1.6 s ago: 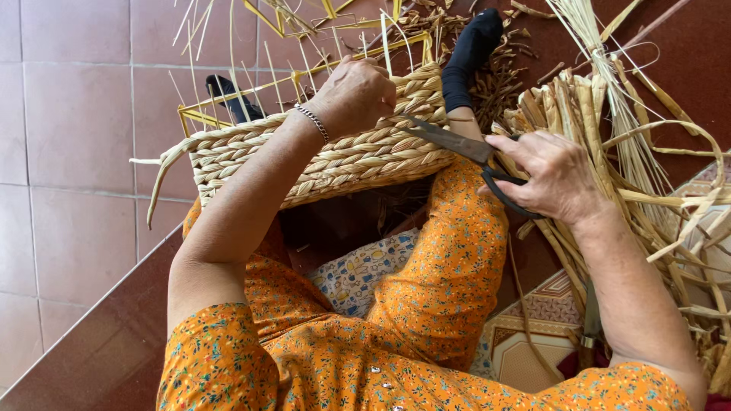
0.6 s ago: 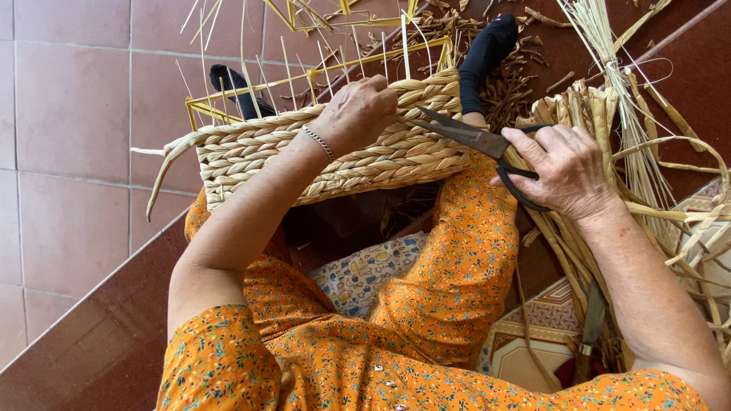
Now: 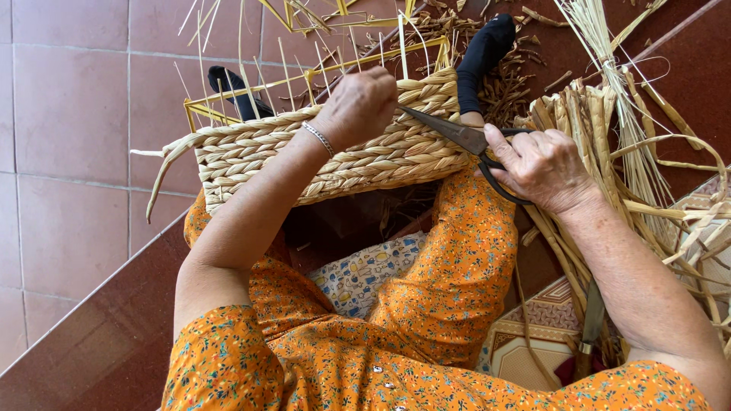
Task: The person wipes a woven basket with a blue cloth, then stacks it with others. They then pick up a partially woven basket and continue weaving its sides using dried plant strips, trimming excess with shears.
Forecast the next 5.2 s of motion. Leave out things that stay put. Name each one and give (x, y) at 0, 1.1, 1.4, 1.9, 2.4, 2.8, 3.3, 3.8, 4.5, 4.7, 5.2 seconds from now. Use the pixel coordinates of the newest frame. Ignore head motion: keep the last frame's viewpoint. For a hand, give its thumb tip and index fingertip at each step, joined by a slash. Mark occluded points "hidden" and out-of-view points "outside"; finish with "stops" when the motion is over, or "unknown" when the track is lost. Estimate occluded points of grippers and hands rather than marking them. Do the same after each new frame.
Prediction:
black-handled shears: (480, 143) (455, 126) (497, 122) (531, 173) (500, 151) (496, 148) (543, 208) (517, 194) (504, 187) (505, 191) (506, 197)
left hand: (387, 95)/(382, 103) (371, 87)/(363, 96) (342, 83)/(351, 81) (447, 105)/(439, 109) (429, 102)/(426, 105) (436, 92)/(430, 99) (472, 111)/(464, 111) (470, 113)/(468, 108) (476, 108)/(480, 102) (477, 107)/(476, 107) (516, 119)/(518, 109)
right hand: (487, 173)/(488, 126) (467, 155)/(465, 107) (484, 156)/(507, 107) (522, 212)/(546, 163) (493, 185)/(508, 134) (489, 179)/(503, 133) (547, 234)/(550, 206) (521, 209)/(509, 218) (500, 198)/(507, 225) (501, 196)/(506, 229) (493, 180)/(487, 195)

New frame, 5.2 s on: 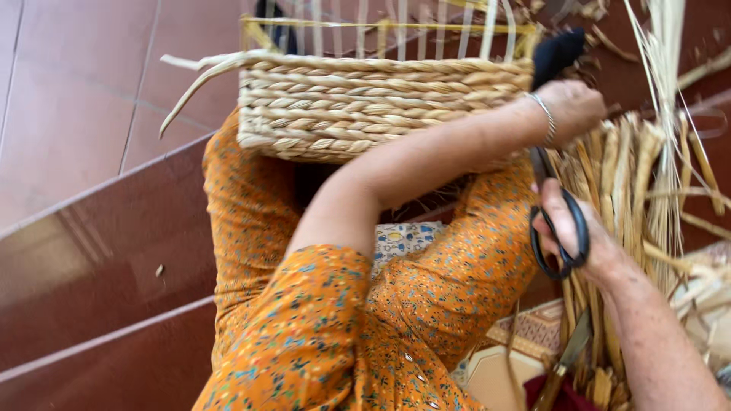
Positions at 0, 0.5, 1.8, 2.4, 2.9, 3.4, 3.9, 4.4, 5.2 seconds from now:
partially woven basket: (383, 100) (383, 100) (382, 103) (394, 105) (358, 104) (371, 105) (392, 101) (363, 88) (389, 176)
black-handled shears: (551, 205) (553, 206) (371, 128) (371, 129) (582, 242) hidden hidden hidden (556, 328)
left hand: (568, 135)/(573, 126) (497, 176)/(493, 178) unknown
right hand: (548, 184)/(528, 199) (578, 204)/(565, 199) (413, 155)/(432, 122) (416, 154)/(435, 123) (594, 242)/(626, 239) (555, 316)/(569, 318) (506, 106)/(561, 95) (521, 101)/(534, 100) (496, 254)/(540, 220)

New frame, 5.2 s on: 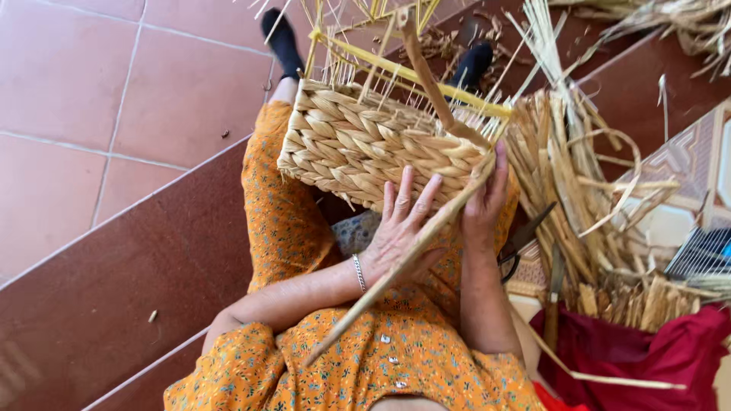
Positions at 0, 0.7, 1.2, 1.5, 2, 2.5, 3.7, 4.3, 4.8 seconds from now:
partially woven basket: (388, 139) (385, 160) (392, 160) (388, 159) (390, 157) (392, 153) (405, 154) (400, 160) (400, 160)
black-handled shears: (516, 242) (516, 242) (516, 242) (516, 242) (516, 242) (516, 242) (516, 242) (518, 243) (522, 300)
flat dried plant strip: hidden hidden hidden hidden hidden hidden (557, 205) (559, 194) (512, 145)
left hand: (439, 249)/(453, 209) (416, 239)/(432, 203) (462, 193)/(479, 184) (464, 161)/(464, 144) (467, 196)/(473, 178) (407, 158)/(417, 151) (552, 206)/(560, 184) (541, 189)/(537, 185) (396, 60)/(396, 65)
right hand: (484, 166)/(505, 138) (467, 186)/(500, 159) (487, 168)/(490, 153) (485, 164)/(487, 149) (471, 157)/(476, 150) (479, 153)/(489, 146) (551, 204)/(565, 208) (498, 241)/(524, 245) (501, 294)/(514, 297)

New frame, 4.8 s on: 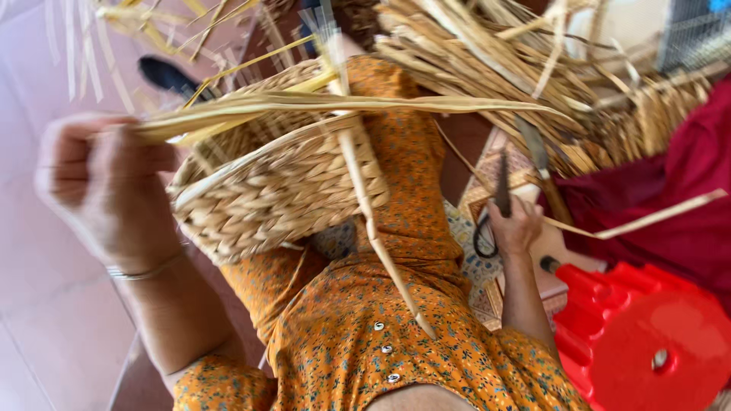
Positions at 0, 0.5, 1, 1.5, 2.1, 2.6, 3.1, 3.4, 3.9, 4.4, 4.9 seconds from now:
partially woven basket: (274, 166) (274, 166) (271, 170) (266, 171) (263, 173) (264, 173) (260, 175) (271, 170) (268, 169) (257, 171) (264, 172)
black-handled shears: (501, 203) (460, 252) stops
flat dried plant strip: (331, 103) outside (95, 312) (207, 199) (229, 221) (202, 265) (282, 223) (279, 238) (288, 198) (136, 209) (160, 128)
left hand: (114, 125)/(118, 130) outside (198, 217)/(172, 200) (317, 154)/(318, 141) (316, 192)/(312, 171) (288, 113)/(275, 100) (274, 180)/(248, 158) (256, 192)/(242, 187) (270, 226)/(257, 205) (250, 193)/(232, 173) (252, 148)/(251, 142)
right hand: (489, 202)/(503, 197) (473, 118)/(474, 115) (323, 129)/(330, 118) (331, 151)/(343, 142) (308, 129)/(296, 123) (316, 138)/(306, 125) (305, 153)/(295, 145) (295, 133)/(308, 133) (284, 129)/(286, 132) (290, 152)/(278, 140) (291, 145)/(281, 139)

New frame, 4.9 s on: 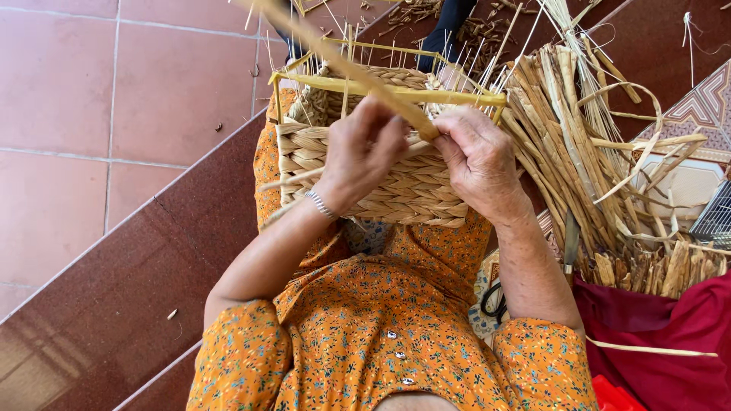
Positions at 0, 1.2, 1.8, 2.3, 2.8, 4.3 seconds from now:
partially woven basket: (379, 146) (376, 142) (374, 140) (381, 133) (380, 125) (379, 138)
flat dried plant strip: (337, 63) (313, 141) (291, 161) (285, 168) (290, 173) (309, 175)
left hand: (400, 122)/(401, 116) (317, 151)/(303, 135) (318, 165)/(317, 131) (371, 162)/(386, 140) (374, 164)/(388, 138) (389, 147)/(403, 149)
right hand: (431, 137)/(431, 128) (410, 122)/(425, 124) (387, 164)/(386, 144) (396, 186)/(405, 174) (400, 181)/(407, 174) (386, 170)/(403, 172)

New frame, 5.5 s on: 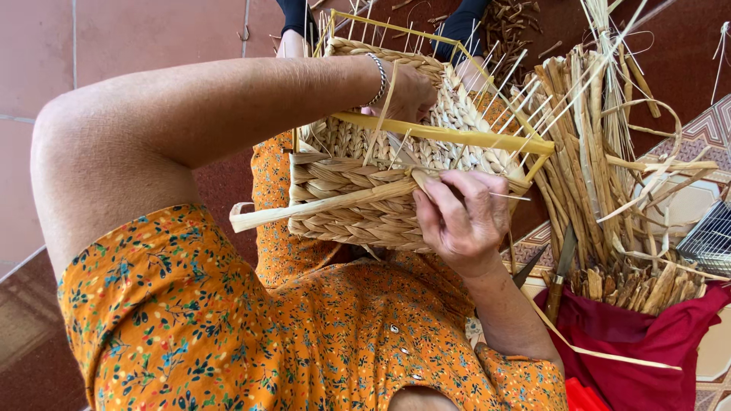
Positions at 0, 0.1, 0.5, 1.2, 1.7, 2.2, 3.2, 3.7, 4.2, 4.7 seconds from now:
partially woven basket: (402, 151) (403, 151) (406, 159) (406, 163) (404, 165) (409, 177) (406, 174) (405, 174) (405, 178) (405, 182)
left hand: (402, 133)/(403, 119) (389, 126)/(390, 107) (400, 152)/(411, 146) (376, 142)/(371, 143) (358, 152)/(352, 148) (364, 133)/(352, 137) (344, 149)/(348, 131) (345, 208)/(350, 183) (459, 107)/(461, 89) (308, 191)/(310, 186)
right hand: (416, 185)/(427, 175) (415, 185)/(428, 170) (489, 205)/(498, 204) (451, 178)/(470, 155) (447, 142)/(459, 144) (540, 188)/(544, 182) (402, 167)/(402, 156) (400, 163)/(402, 153) (423, 177)/(417, 147) (404, 177)/(402, 159)

